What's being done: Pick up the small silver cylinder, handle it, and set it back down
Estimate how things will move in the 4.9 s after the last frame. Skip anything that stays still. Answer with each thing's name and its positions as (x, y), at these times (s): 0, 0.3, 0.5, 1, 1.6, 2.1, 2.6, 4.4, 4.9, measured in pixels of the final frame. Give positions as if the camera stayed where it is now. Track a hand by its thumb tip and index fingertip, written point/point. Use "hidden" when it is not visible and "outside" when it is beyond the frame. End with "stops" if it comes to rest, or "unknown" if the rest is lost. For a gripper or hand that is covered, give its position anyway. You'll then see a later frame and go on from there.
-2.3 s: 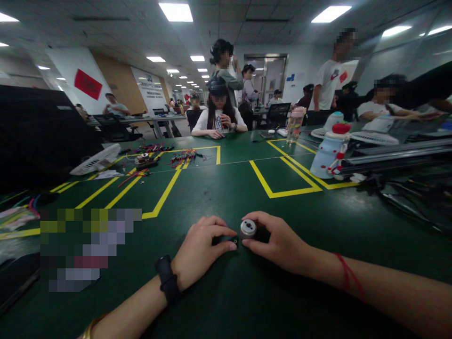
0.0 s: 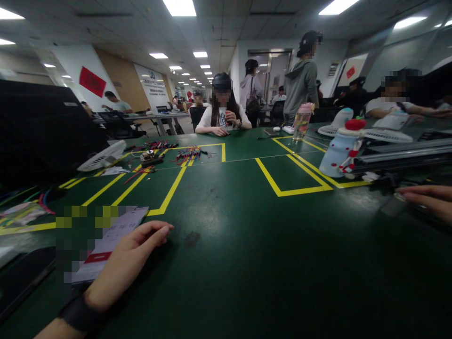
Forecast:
small silver cylinder: (395, 203) (401, 202) (402, 203) (290, 218) (254, 231) (257, 232) (265, 229) (401, 205) (401, 205)
tiny metal ring: hidden hidden hidden hidden (253, 226) (249, 233) (245, 241) hidden hidden
left hand: (171, 228)/(174, 228) (170, 230)/(174, 230) (169, 231)/(172, 230) (172, 233)/(176, 231) (233, 231)/(241, 224) (246, 238)/(246, 240) (240, 240)/(238, 230) (176, 226)/(178, 228) (175, 228)/(177, 229)

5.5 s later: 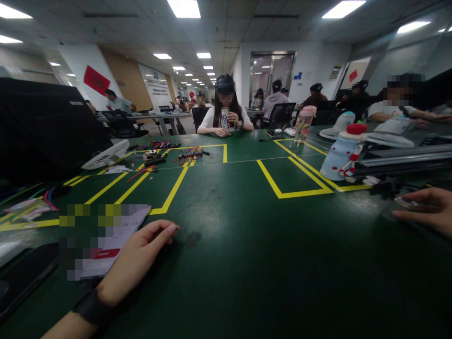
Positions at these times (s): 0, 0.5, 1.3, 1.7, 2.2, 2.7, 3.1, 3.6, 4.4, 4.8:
small silver cylinder: (397, 208) (259, 236) (256, 233) (258, 233) (388, 211) (390, 211) (390, 211) (390, 211) (394, 210) (395, 210)
tiny metal ring: hidden hidden (243, 222) (247, 245) (246, 245) (246, 245) hidden hidden hidden hidden
left hand: (177, 227)/(179, 229) (180, 227)/(180, 230) (243, 223)/(245, 224) (245, 243)/(247, 237) (171, 222)/(175, 222) (175, 224)/(178, 225) (178, 226)/(181, 227) stops
right hand: (393, 211)/(406, 201) (267, 247)/(260, 226) (257, 250)/(252, 229) (259, 247)/(256, 226) (374, 213)/(389, 201) (253, 252)/(249, 237) (379, 190)/(383, 189) (400, 202)/(406, 202) (382, 210)/(399, 204) (383, 207)/(403, 204)

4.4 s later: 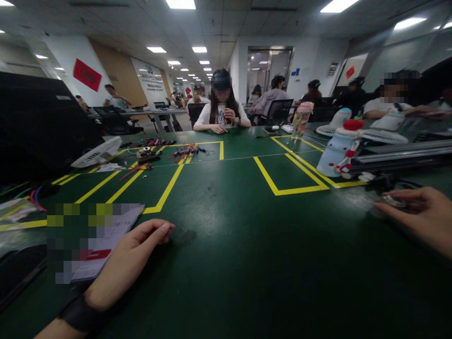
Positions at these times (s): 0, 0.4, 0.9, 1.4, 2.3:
small silver cylinder: (388, 205) (389, 206) (320, 208) (248, 230) (255, 230)
left hand: (171, 226)/(173, 229) (170, 228)/(173, 229) (172, 228)/(175, 229) (191, 229)/(196, 223) (241, 240)/(243, 240)
right hand: (377, 206)/(394, 199) (378, 203)/(397, 200) (321, 218)/(326, 199) (249, 250)/(247, 217) (254, 243)/(251, 217)

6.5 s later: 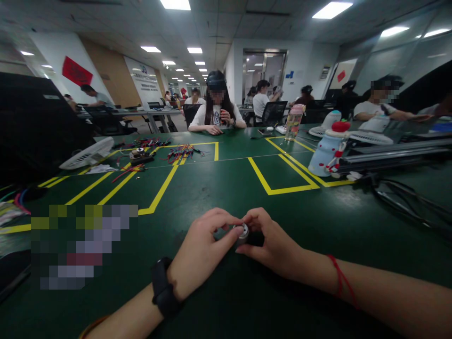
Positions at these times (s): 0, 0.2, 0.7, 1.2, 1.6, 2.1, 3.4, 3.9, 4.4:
small silver cylinder: (242, 234) (242, 235) (245, 231) (332, 201) (348, 199) (353, 200) stops
tiny metal ring: (242, 226) (243, 224) (237, 231) (231, 237) (231, 237) (231, 237) hidden hidden hidden
left hand: (244, 228)/(248, 229) (238, 222)/(242, 225) (231, 236)/(235, 235) (170, 225)/(174, 219) (164, 227)/(167, 223) (164, 229)/(167, 225) (168, 230)/(171, 229) stops
right hand: (242, 252)/(244, 224) (242, 253)/(243, 224) (246, 247)/(243, 224) (325, 203)/(325, 188) (339, 203)/(343, 189) (344, 199)/(354, 183) (365, 190)/(370, 190) (361, 191)/(366, 191) unknown

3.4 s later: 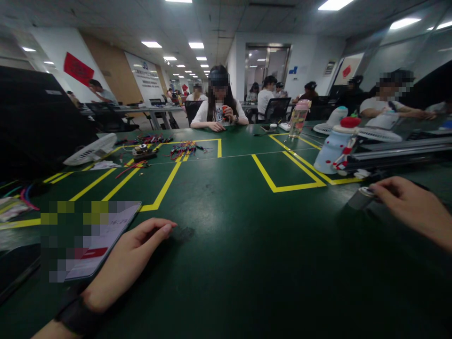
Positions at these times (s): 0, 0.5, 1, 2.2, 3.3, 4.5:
small silver cylinder: (361, 199) (361, 199) (361, 199) (339, 194) (249, 225) (382, 194)
tiny metal ring: hidden hidden hidden hidden (243, 211) (241, 236)
left hand: (173, 227)/(175, 225) (172, 227)/(175, 225) (172, 228)/(176, 225) (174, 228)/(176, 226) (241, 212)/(244, 214) (159, 226)/(163, 225)

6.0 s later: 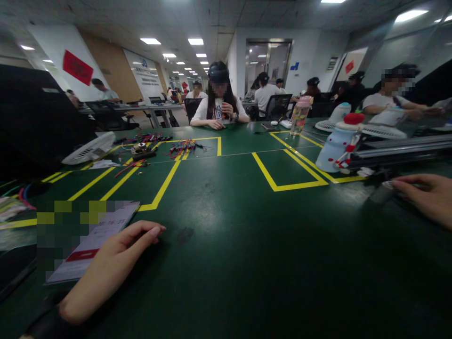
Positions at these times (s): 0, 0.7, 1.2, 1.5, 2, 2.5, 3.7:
small silver cylinder: (383, 193) (383, 193) (383, 193) (387, 192) (300, 207) (250, 226) (391, 195)
tiny metal ring: hidden hidden hidden hidden hidden (250, 220) (241, 237)
left hand: (162, 229)/(165, 229) (162, 229)/(163, 229) (162, 230)/(164, 230) (160, 232)/(163, 231) (164, 230)/(167, 230) (215, 224)/(220, 220) (148, 221)/(153, 223)
right hand: (394, 184)/(403, 185) (392, 184)/(397, 183) (395, 187)/(403, 184) (380, 189)/(394, 185) (305, 217)/(304, 197) (253, 244)/(252, 209) (381, 194)/(391, 182)

